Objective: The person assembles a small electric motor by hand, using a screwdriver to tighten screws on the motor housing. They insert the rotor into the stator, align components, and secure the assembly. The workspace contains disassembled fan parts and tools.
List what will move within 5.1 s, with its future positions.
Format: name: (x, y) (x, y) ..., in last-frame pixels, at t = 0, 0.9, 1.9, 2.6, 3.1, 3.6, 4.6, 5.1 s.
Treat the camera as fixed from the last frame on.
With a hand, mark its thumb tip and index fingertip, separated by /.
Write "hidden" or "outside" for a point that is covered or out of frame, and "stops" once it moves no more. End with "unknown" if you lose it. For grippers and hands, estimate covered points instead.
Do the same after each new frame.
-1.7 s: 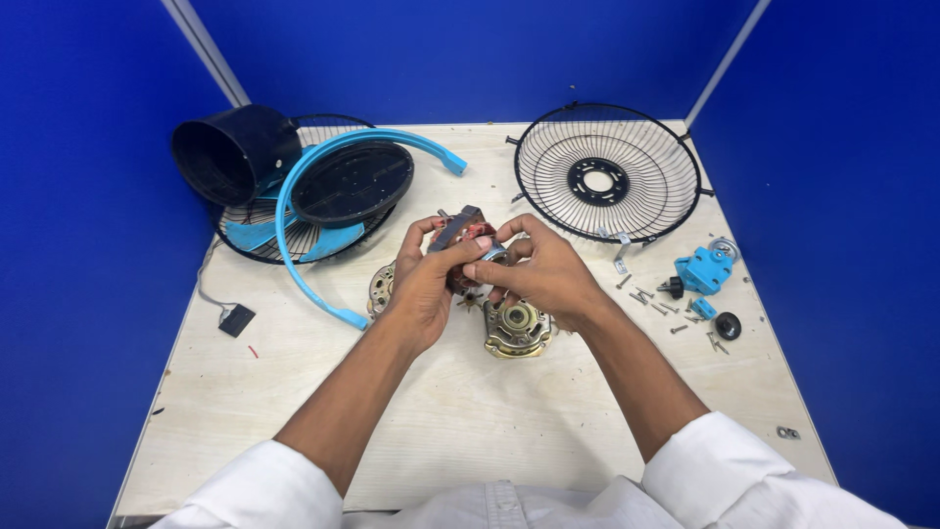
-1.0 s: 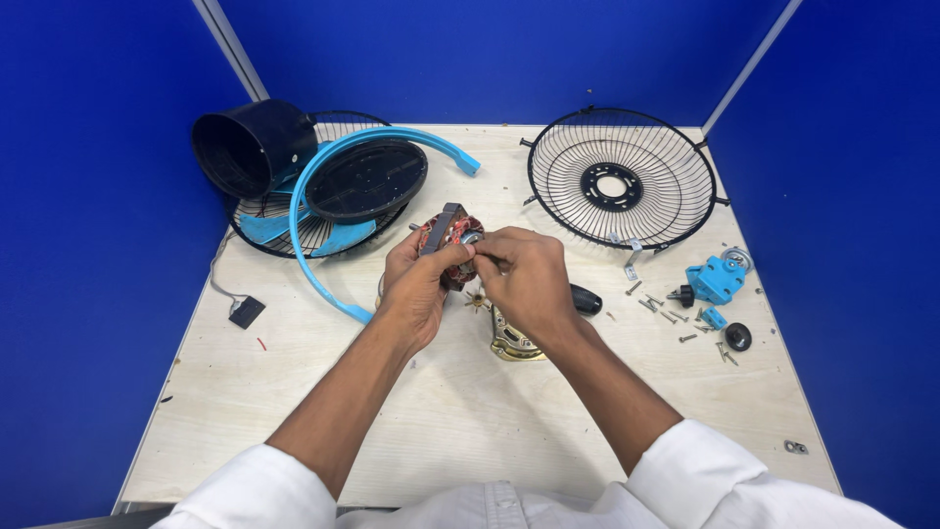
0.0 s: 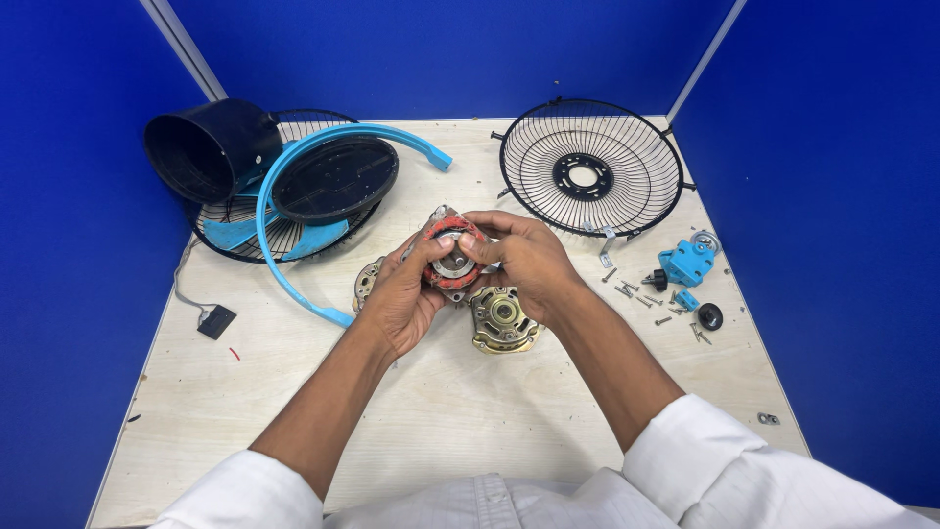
motor stator with red windings: (452, 254) (449, 233) (445, 232) (437, 225) (450, 239) (436, 238) (433, 234) (420, 231)
rotor with steel shaft: (454, 257) (465, 236) (459, 232) (450, 222) (453, 239) (446, 238) (444, 238) (434, 234)
brass star-shaped washer: hidden hidden hidden hidden (553, 319) (553, 319) (474, 249) (459, 242)
left hand: (445, 239)/(457, 227) (435, 204)/(449, 197) (425, 196)/(451, 202) (449, 248)/(446, 199) (448, 251)/(452, 216) (451, 257)/(449, 214) (449, 260)/(446, 223) (439, 260)/(435, 221)
right hand: (463, 238)/(457, 224) (474, 240)/(472, 235) (470, 233)/(462, 221) (458, 230)/(452, 222) (472, 238)/(469, 214) (560, 278)/(551, 269) (481, 258)/(480, 235) (464, 257)/(463, 232)

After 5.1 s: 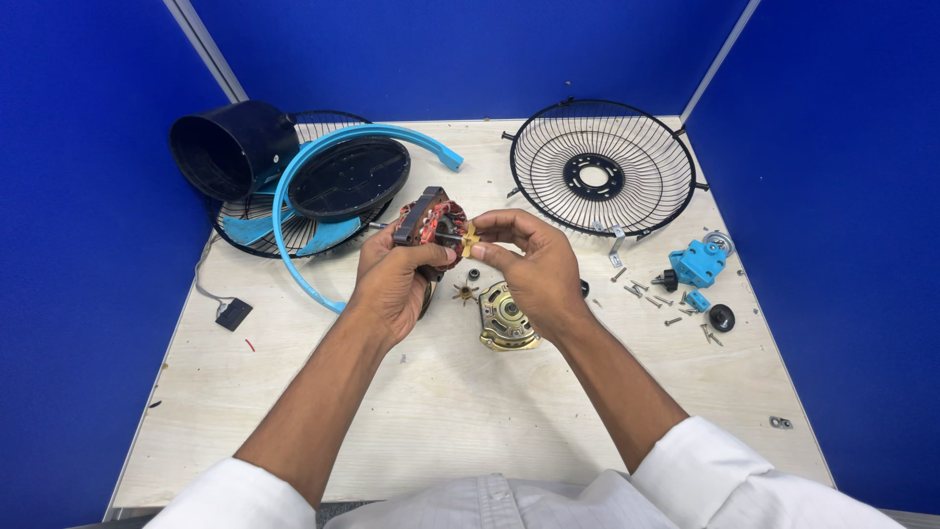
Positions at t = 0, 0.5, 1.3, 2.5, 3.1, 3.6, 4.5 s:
motor stator with red windings: (430, 228) (422, 228) (443, 226) (509, 232) (506, 246) (516, 254) (531, 273)
rotor with steel shaft: (444, 231) (434, 233) (440, 232) (506, 220) (505, 233) (517, 247) (530, 265)
brass star-shaped washer: (466, 292) (466, 292) (466, 292) (466, 292) (466, 292) (466, 292) (459, 229)
left hand: (449, 256)/(445, 218) (445, 261)/(438, 218) (464, 268)/(460, 221) (504, 275)/(505, 231) (500, 293)/(503, 251) (455, 245)/(456, 230) (460, 245)/(463, 228)
right hand: (473, 253)/(472, 229) (459, 248)/(457, 234) (468, 260)/(466, 234) (511, 261)/(499, 235) (506, 260)/(494, 238) (523, 273)/(511, 253) (540, 295)/(530, 270)

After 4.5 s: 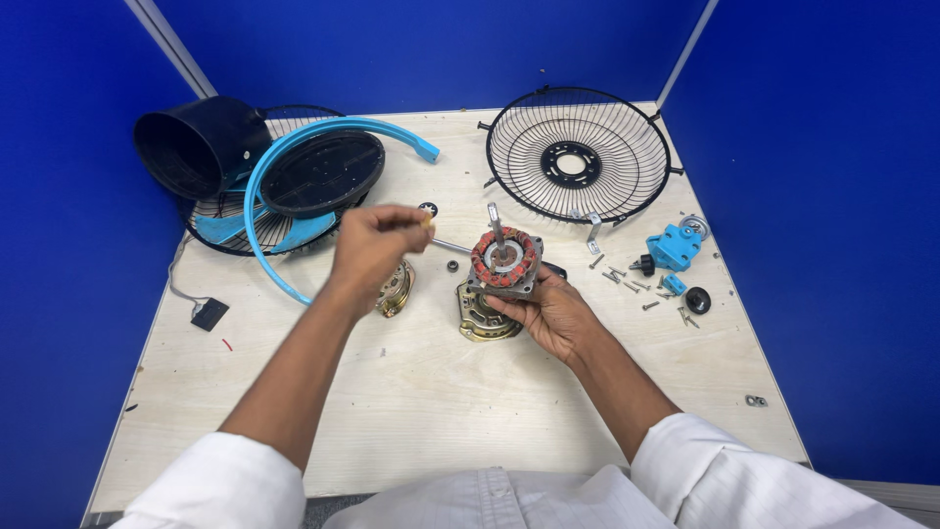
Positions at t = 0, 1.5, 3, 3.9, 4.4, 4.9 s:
motor stator with red windings: (505, 263) (477, 260) (419, 225) (465, 238) (462, 237) (459, 243)
rotor with steel shaft: (504, 256) (474, 251) (427, 226) (449, 231) (443, 231) (443, 238)
brass star-shaped washer: (427, 222) (471, 251) hidden (450, 224) (442, 230) (433, 230)
left hand: (430, 237)/(433, 221) (472, 263)/(472, 247) (390, 205)/(426, 198) (446, 237)/(443, 226) (433, 243)/(440, 226) (439, 239)/(432, 240)
right hand: (514, 285)/(504, 260) (481, 276)/(470, 253) (435, 243)/(442, 221) (474, 262)/(468, 240) (475, 256)/(465, 240) (473, 262)/(461, 246)

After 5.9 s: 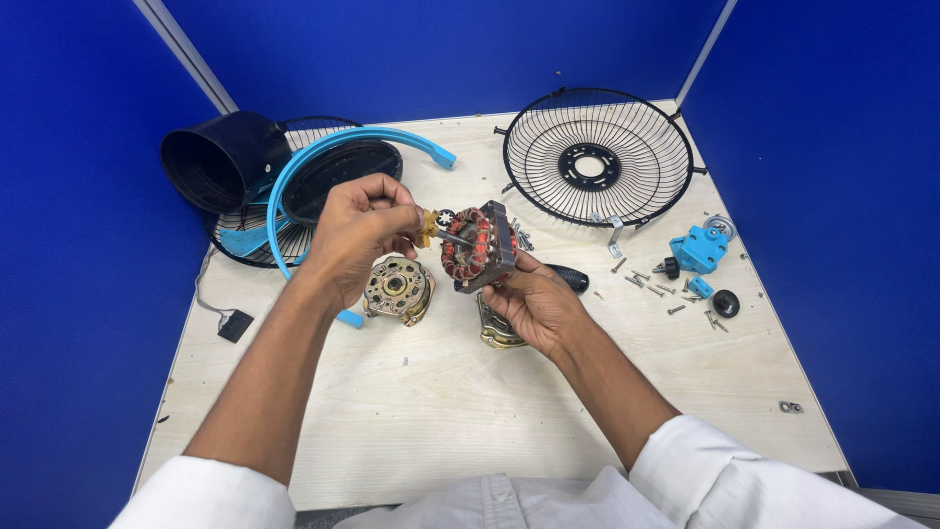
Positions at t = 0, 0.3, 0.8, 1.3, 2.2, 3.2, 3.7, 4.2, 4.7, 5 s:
motor stator with red windings: (479, 247) (477, 252) (500, 249) (504, 250) (483, 248) (434, 239) (408, 238) (395, 239) (443, 221) (453, 220)
rotor with steel shaft: (466, 244) (464, 251) (487, 244) (491, 246) (464, 245) (442, 241) (413, 238) (405, 241) (434, 225) (439, 231)
brass star-shaped washer: hidden hidden hidden hidden hidden (454, 241) (412, 236) (406, 238) hidden hidden
brass star-shaped washer: (427, 228) (424, 226) (403, 212) (420, 215) (462, 244) hidden hidden hidden hidden hidden
brass motor housing with brackets: (499, 325) (499, 325) (499, 325) (499, 325) (499, 325) (499, 325) (493, 302) (494, 283) (479, 236) (490, 233)
left hand: (426, 213)/(419, 204) (442, 236)/(438, 224) (394, 190)/(405, 194) (408, 214)/(417, 204) (453, 249)/(435, 216) (456, 255)/(447, 231) (408, 248)/(412, 232) (407, 249)/(402, 233) (458, 238)/(452, 215) (444, 231)/(464, 222)
right hand: (498, 268)/(487, 250) (494, 275)/(484, 255) (515, 269)/(507, 253) (521, 268)/(512, 254) (505, 264)/(493, 249) (462, 254)/(457, 244) (503, 275)/(517, 257) (470, 292)/(525, 253) (485, 243)/(499, 206) (482, 253)/(513, 199)

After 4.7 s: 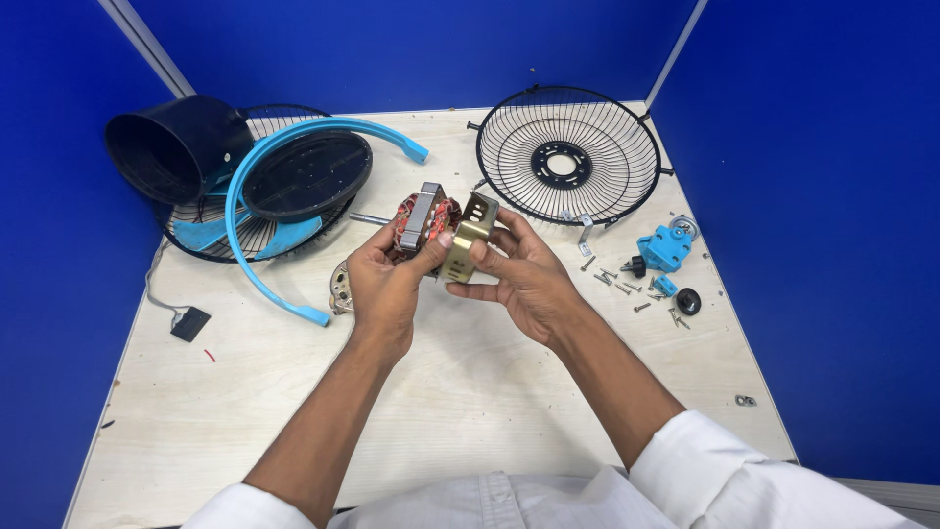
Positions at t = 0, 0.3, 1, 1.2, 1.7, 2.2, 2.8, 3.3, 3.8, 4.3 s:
motor stator with red windings: (426, 222) (437, 221) (458, 226) (455, 223) (430, 228) (388, 237) (357, 275) (366, 266) (385, 267) (393, 270)
rotor with steel shaft: (417, 226) (423, 232) (441, 225) (440, 231) (436, 230) (391, 237) (360, 274) (367, 264) (389, 267) (399, 269)
brass star-shaped washer: hidden hidden hidden hidden (437, 230) (391, 235) (360, 274) (367, 264) (389, 267) (400, 268)
brass motor housing with brackets: (470, 238) (487, 235) (540, 232) (544, 231) (553, 291) (519, 327) (507, 327) stops
left hand: (443, 239)/(434, 215) (429, 232)/(447, 222) (446, 224)/(463, 220) (454, 227)/(458, 222) (414, 220)/(422, 214) (362, 226)/(373, 215) (327, 264)/(341, 254) (337, 255)/(349, 250) (362, 253)/(374, 253) (378, 259)/(386, 260)
right hand: (473, 244)/(481, 206) (471, 254)/(494, 200) (480, 289)/(503, 195) (490, 280)/(503, 194) (561, 246)/(503, 279) (482, 283)/(494, 297) (447, 283)/(435, 278) (494, 330)/(478, 322) (492, 329)/(475, 316) (483, 314)/(475, 301)

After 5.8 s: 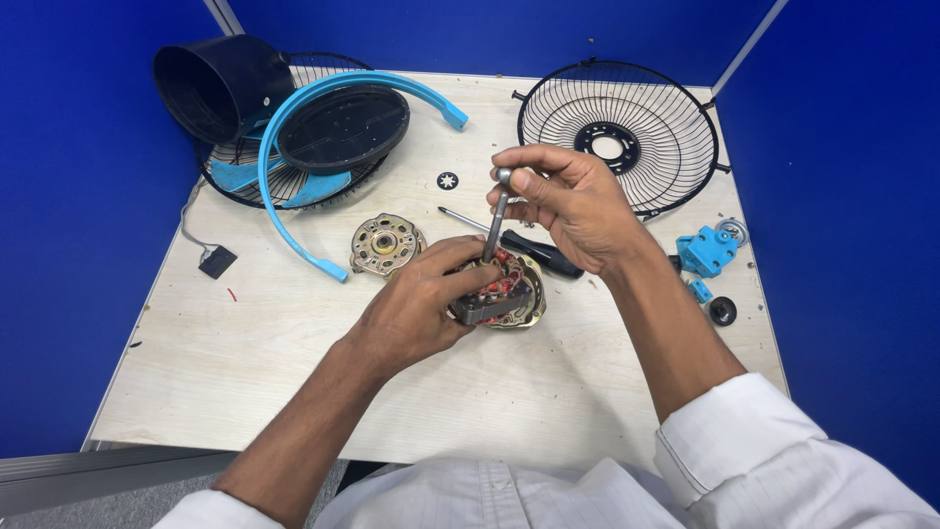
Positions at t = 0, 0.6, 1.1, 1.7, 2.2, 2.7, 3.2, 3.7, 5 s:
motor stator with red windings: (491, 289) (454, 291) (459, 294) (468, 298) (466, 291) (461, 288) (344, 235) (304, 223) (373, 232)
rotor with steel shaft: (488, 259) (448, 268) (457, 269) (468, 272) (464, 260) (450, 258) (354, 243) (311, 227) (375, 241)
brass star-shaped washer: hidden hidden hidden hidden hidden hidden (362, 240) (319, 228) (381, 243)
round perforated brass motor cover: (385, 245) (385, 245) (385, 245) (385, 245) (385, 245) (385, 245) (385, 245) (321, 246) (279, 159)
small round metal bushing: (504, 176) (469, 200) (465, 214) (484, 224) (466, 239) (449, 254) hidden hidden hidden
left hand: (480, 321)/(498, 278) (454, 320)/(459, 285) (454, 323)/(465, 287) (471, 326)/(477, 290) (471, 320)/(475, 284) (469, 321)/(464, 266) (363, 249)/(342, 203) (310, 231)/(308, 191) (371, 231)/(373, 200)
right hand: (515, 177)/(498, 163) (473, 210)/(461, 188) (467, 222)/(461, 205) (488, 241)/(481, 213) (465, 271)/(474, 261) (478, 237)/(468, 248) (420, 263)/(437, 231) (370, 280)/(397, 227) (413, 204)/(387, 194)

